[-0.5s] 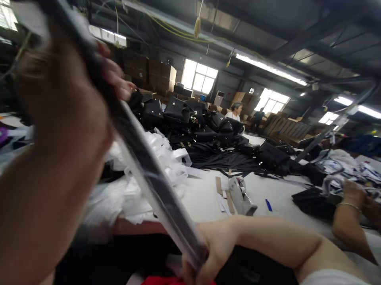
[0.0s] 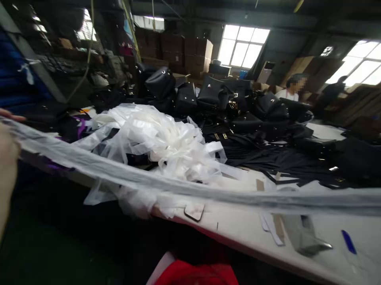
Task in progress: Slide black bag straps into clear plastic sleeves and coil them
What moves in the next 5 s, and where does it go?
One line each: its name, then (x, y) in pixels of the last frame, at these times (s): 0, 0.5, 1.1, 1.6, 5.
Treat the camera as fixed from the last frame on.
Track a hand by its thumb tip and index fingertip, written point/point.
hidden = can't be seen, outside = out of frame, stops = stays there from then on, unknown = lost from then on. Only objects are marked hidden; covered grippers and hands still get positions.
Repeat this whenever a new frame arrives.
pair of black straps in clear sleeves: (188, 143) (195, 132) (191, 134) stops
pair of clear plastic sleeves: hidden (226, 170) (224, 168) (223, 167) (244, 225)

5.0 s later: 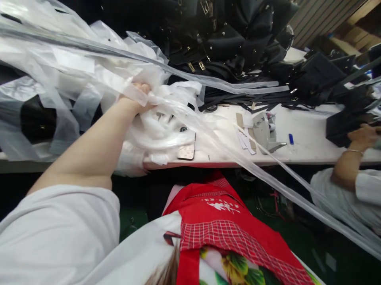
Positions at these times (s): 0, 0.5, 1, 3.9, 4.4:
pair of clear plastic sleeves: (229, 150) (248, 190) (257, 181) (138, 195) (182, 181)
left hand: (161, 104)/(147, 92) (184, 132)/(190, 112) (214, 101)/(212, 96) (133, 190)/(132, 195) (179, 181)/(184, 185)

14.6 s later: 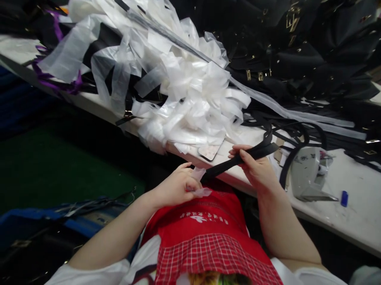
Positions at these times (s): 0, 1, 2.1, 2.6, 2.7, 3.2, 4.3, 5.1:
pair of clear plastic sleeves: (200, 182) hidden (215, 187) (218, 182) (216, 180) (212, 182) (215, 176) (220, 174)
black bag strap: (268, 131) (268, 136) (271, 120) (260, 129) (256, 126) (251, 130) (253, 124) (267, 118)
black bag strap: (274, 147) (275, 149) (278, 130) (255, 148) (250, 148) (290, 171) (259, 135) (265, 129)
right hand: (240, 151)/(235, 148) (249, 170)/(254, 152) (246, 158)/(236, 159) (228, 169)/(223, 178) (233, 168)/(225, 179) (338, 164)/(282, 166) (229, 160)/(222, 170) (240, 146)/(231, 157)

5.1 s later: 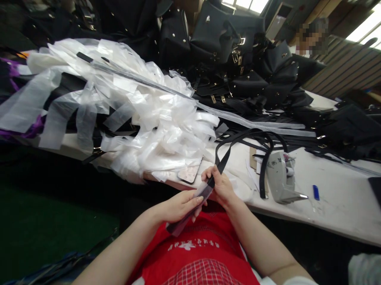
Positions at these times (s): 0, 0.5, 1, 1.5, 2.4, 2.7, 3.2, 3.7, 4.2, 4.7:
pair of clear plastic sleeves: (198, 199) (196, 199) (193, 200) (196, 201) (193, 219) (202, 208) (213, 203) (219, 194) (225, 201) (242, 187)
black bag strap: (229, 139) (232, 158) (232, 157) (219, 160) (229, 176) (230, 176) (237, 175) (248, 165) (259, 166) (312, 119)
black bag strap: (230, 149) (238, 156) (243, 164) (238, 159) (236, 172) (237, 174) (243, 171) (254, 161) (267, 163) (365, 108)
left hand: (206, 198)/(205, 207) (199, 202)/(198, 215) (199, 200)/(194, 214) (200, 203)/(194, 216) (197, 218)/(191, 235) (204, 208)/(201, 226) (216, 201)/(213, 218) (226, 193)/(219, 211) (234, 199)/(226, 213) (265, 174)/(251, 192)
right hand: (211, 168)/(207, 179) (235, 146)/(231, 159) (215, 167)/(212, 180) (209, 173)/(205, 189) (245, 152)/(240, 169) (249, 149)/(240, 168) (240, 151)/(225, 173) (256, 136)/(232, 158) (282, 121)/(265, 150) (295, 149)/(245, 174)

